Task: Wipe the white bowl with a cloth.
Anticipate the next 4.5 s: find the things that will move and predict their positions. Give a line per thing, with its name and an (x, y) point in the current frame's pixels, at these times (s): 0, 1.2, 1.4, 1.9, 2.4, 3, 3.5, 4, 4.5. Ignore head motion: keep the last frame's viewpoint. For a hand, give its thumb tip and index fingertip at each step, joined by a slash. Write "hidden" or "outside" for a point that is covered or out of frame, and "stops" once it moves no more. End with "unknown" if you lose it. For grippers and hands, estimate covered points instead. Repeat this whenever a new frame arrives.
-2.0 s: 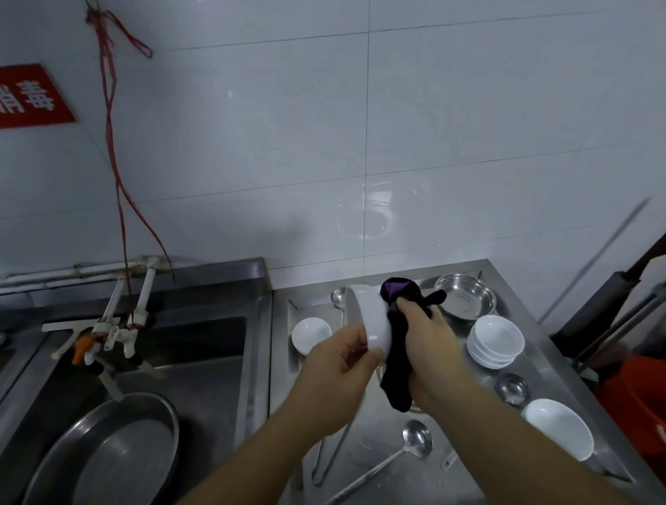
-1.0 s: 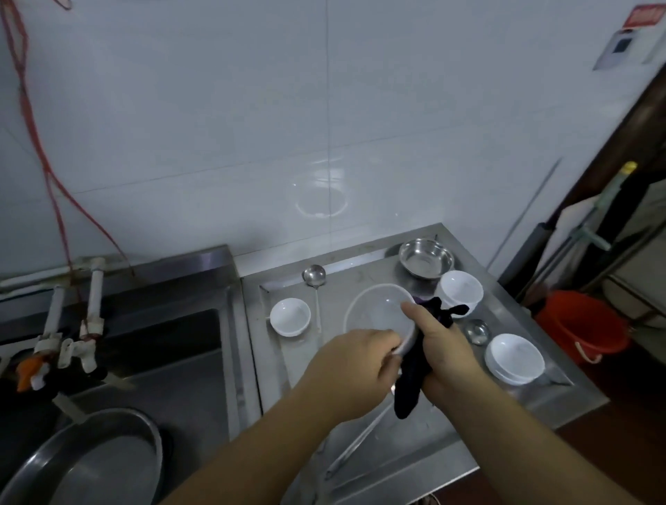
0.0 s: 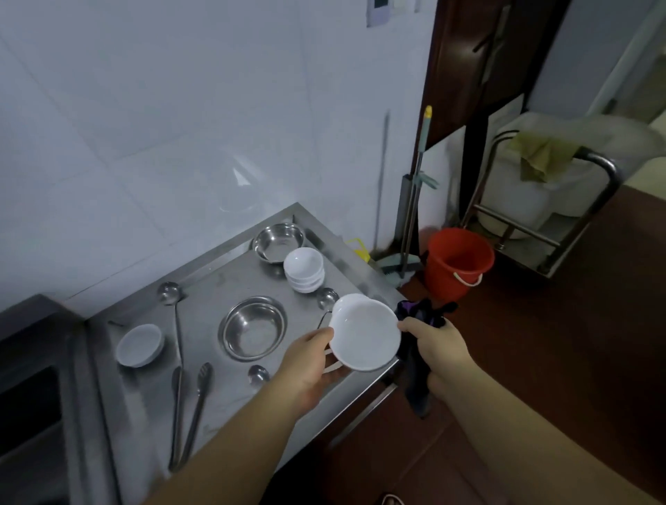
dark cloth with purple patch: (416, 349) (382, 288) (377, 287) (370, 265) (293, 283) (201, 336) (179, 344) (185, 340) (148, 348)
white bowl: (365, 333) (356, 307) stops
white bowl: (139, 345) (139, 345) (139, 345) (139, 345) (139, 345) (139, 345) (139, 345) (142, 346) (134, 366)
left hand: (332, 332)/(336, 331) (335, 310)/(336, 309) (333, 311)/(335, 309) (326, 308)/(323, 311) (269, 339)/(259, 341) (161, 403)/(163, 401) (126, 375)/(127, 382) (134, 361)/(141, 368) (125, 382)/(131, 381)
right hand: (395, 325)/(407, 317) (375, 292)/(389, 279) (375, 295)/(379, 284) (370, 279)/(371, 267) (306, 297)/(300, 285) (208, 348)/(203, 338) (184, 353)/(179, 340) (186, 355)/(183, 340) (143, 336)/(144, 330)

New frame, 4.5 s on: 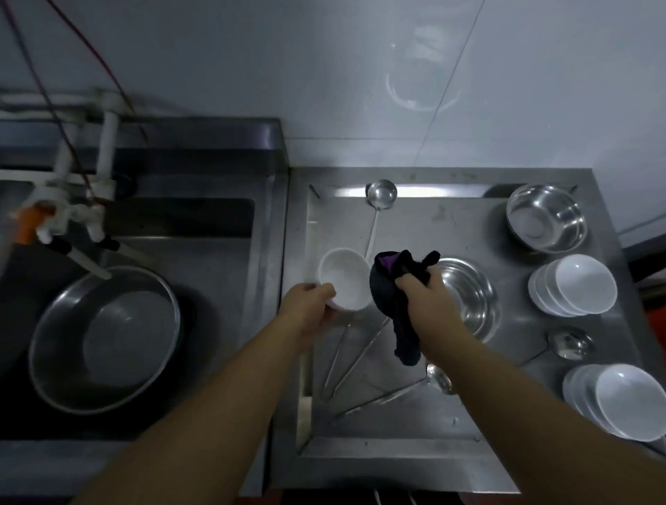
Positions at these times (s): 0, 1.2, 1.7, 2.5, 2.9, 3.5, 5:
dark cloth with purple patch: (396, 297) (412, 337) (426, 445) (434, 351) (483, 431) (498, 439) (504, 325)
white bowl: (344, 279) (388, 331) (334, 337) (385, 333) (393, 353) (437, 327) (430, 396)
left hand: (332, 294)/(336, 294) (371, 302)/(426, 290) (363, 383)/(365, 275) (423, 373)/(398, 273) (436, 402)/(407, 286) (362, 311)/(379, 298) (406, 446)/(428, 395)
right hand: (399, 277)/(401, 269) (436, 345)/(368, 306) (361, 398)/(335, 373) (418, 348)/(395, 301) (450, 346)/(435, 368) (534, 295)/(440, 293) (505, 276)/(490, 253)

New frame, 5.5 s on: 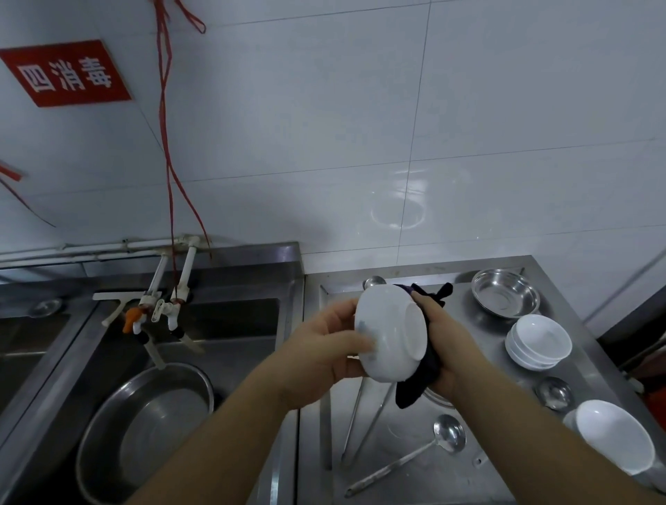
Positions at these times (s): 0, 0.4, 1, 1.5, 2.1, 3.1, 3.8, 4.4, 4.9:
dark cloth with purple patch: (423, 364) (412, 359) (397, 345) (408, 293) (398, 349) (473, 488) outside outside outside
white bowl: (390, 332) (398, 309) (374, 297) (384, 317) (370, 321) (451, 412) outside outside (636, 426)
left hand: (376, 336)/(388, 303) (392, 334)/(402, 308) (378, 314)/(387, 293) (384, 339)/(396, 318) (380, 356)/(372, 362) (405, 390)/(416, 387) outside (638, 435)/(637, 431) (590, 417)/(593, 412)
right hand: (408, 290)/(390, 303) (409, 305)/(388, 309) (411, 310)/(408, 308) (409, 271)/(406, 261) (403, 317)/(399, 311) (501, 406)/(460, 400) outside outside outside

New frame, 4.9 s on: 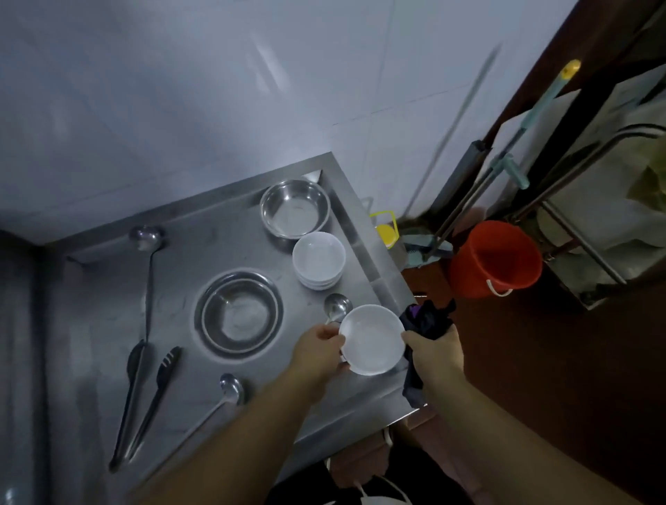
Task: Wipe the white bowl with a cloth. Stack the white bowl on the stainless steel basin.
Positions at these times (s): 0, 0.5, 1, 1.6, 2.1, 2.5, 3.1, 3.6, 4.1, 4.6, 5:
dark cloth with purple patch: (421, 331) (407, 324) (393, 302) (286, 402) (281, 425) (292, 417) stops
white bowl: (371, 339) (373, 340) (361, 348) (361, 348) (361, 348) (361, 348) (371, 340) (370, 336) (333, 248) (293, 177) (289, 186)
stack of white bowls: (362, 344) (362, 344) (362, 344) (362, 344) (362, 344) (362, 344) (369, 343) (369, 340) (334, 253) (296, 185) (290, 191)
left hand: (341, 340)/(343, 334) (342, 347)/(350, 338) (320, 353)/(319, 346) (238, 448)/(232, 428) (247, 431)/(245, 409) (294, 376)/(291, 361) (337, 337)/(338, 344) (336, 336)/(347, 339) (292, 247)/(309, 256) (263, 169)/(280, 190) (263, 179)/(280, 199)
right hand: (405, 332)/(429, 317) (400, 334)/(413, 307) (386, 317)/(394, 297) (289, 425)/(276, 397) (292, 428)/(273, 394) (345, 346)/(340, 311) (385, 314)/(378, 322) (384, 318)/(377, 327) (348, 222)/(339, 248) (310, 155)/(309, 186) (304, 166)/(302, 188)

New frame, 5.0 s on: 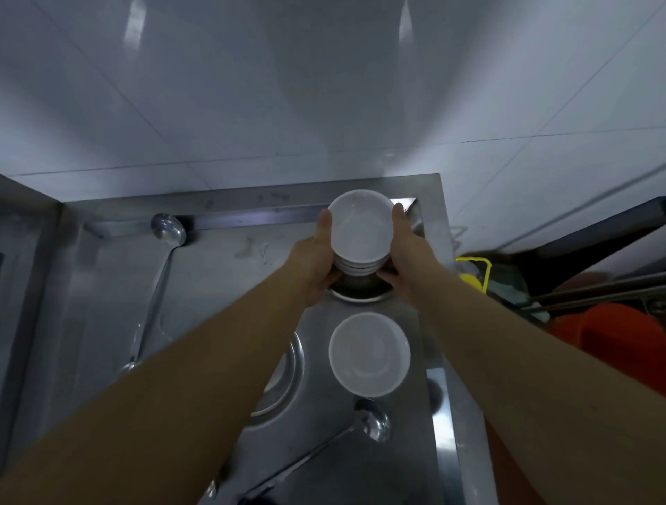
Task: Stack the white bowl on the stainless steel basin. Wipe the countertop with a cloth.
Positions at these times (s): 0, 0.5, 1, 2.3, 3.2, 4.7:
stack of white bowls: (369, 354) (369, 354) (369, 351) (361, 203) (358, 223) (358, 223)
left hand: (328, 208)/(344, 238) (324, 215)/(337, 240) (327, 350)/(341, 351) (317, 193)/(328, 212) (312, 352)/(314, 345) (306, 452)/(308, 445)
right hand: (395, 204)/(381, 229) (398, 207)/(389, 229) (406, 341)/(393, 344) (408, 174)/(395, 207) (388, 339)/(391, 339) outside

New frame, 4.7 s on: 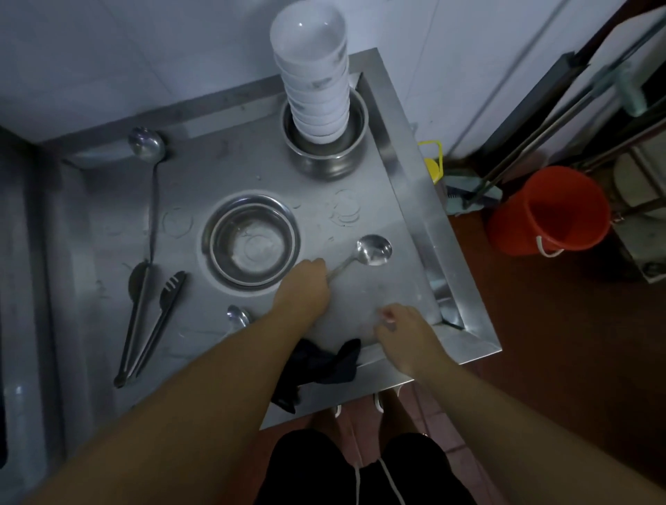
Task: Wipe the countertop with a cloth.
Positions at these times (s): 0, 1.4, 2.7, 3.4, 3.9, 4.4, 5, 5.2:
dark cloth with purple patch: (312, 367) (312, 364) (393, 331) (365, 339) (396, 257) (354, 301) (316, 214) (307, 229)
steel ladle: (341, 268) (184, 339) (176, 357) stops
left hand: (316, 280)/(317, 279) (161, 364)/(170, 356) (245, 308)/(245, 292) (245, 320)/(244, 303) (287, 287)/(285, 270) (284, 256)/(278, 243) (271, 244)/(262, 232) (258, 235)/(250, 224)
right hand: (379, 323)/(381, 312) (259, 392)/(265, 349) (392, 350)/(371, 317) (352, 359)/(339, 332) (394, 268)/(387, 234) (356, 303)/(338, 282) (312, 216)/(303, 191) (302, 225)/(288, 208)

